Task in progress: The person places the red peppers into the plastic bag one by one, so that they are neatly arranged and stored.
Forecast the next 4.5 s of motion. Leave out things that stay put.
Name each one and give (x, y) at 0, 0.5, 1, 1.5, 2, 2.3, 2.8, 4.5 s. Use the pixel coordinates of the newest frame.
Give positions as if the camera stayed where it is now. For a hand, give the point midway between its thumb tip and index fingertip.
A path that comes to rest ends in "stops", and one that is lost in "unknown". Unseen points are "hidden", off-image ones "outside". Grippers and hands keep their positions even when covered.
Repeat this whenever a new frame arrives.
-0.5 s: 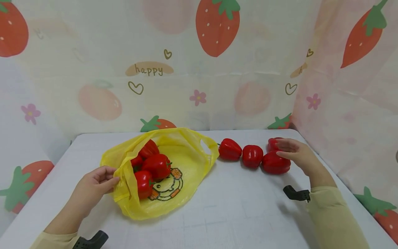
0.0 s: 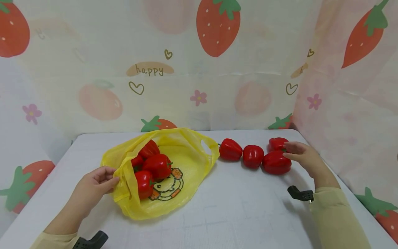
right hand: (276, 146) (274, 149) (273, 151) (273, 156) (274, 159) (275, 160) stops

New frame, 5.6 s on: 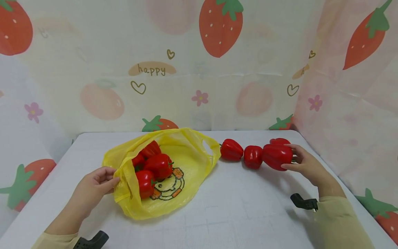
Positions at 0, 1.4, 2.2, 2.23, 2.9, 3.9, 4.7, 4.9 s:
red bell pepper: (277, 156) (226, 147) (202, 152) (201, 152) (191, 155) (184, 160) (184, 163) (185, 164)
right hand: (274, 153) (227, 144) (204, 149) (204, 149) (194, 151) (187, 155) (189, 158) (191, 160)

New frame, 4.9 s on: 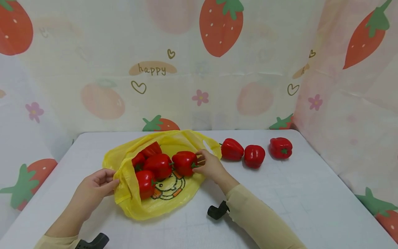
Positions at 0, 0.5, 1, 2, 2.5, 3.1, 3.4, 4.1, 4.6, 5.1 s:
red bell pepper: (185, 163) (185, 164) (183, 162) (178, 156) stops
right hand: (192, 159) (194, 162) (193, 160) (186, 157) (185, 156) (194, 149) (201, 145) (227, 138) (243, 138) (253, 141)

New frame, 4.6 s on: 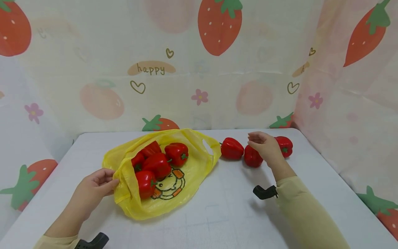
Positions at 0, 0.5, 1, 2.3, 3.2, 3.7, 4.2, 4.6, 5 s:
right hand: (243, 137) (253, 140) (253, 143) (251, 150) (248, 155) (247, 153) (250, 152) (249, 153) (249, 149)

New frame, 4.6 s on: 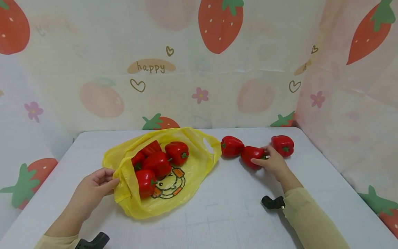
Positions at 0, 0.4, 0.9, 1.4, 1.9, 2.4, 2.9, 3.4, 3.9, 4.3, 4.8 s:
red bell pepper: (253, 157) (252, 152) (245, 151) (229, 152) (209, 157) (199, 159) (193, 159) (186, 158) (181, 156) (179, 154) (178, 155)
right hand: (250, 153) (249, 148) (242, 147) (227, 149) (209, 153) (199, 154) (192, 154) (186, 153) (181, 151) stops

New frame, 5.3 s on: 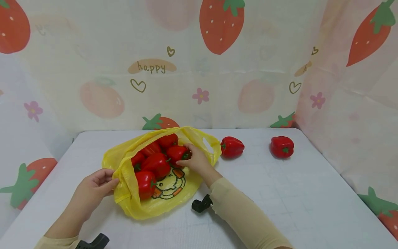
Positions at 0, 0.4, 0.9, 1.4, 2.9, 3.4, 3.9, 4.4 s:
right hand: (179, 151) (182, 150) (185, 148) (193, 147) (228, 137) (226, 140) (227, 143) (228, 145)

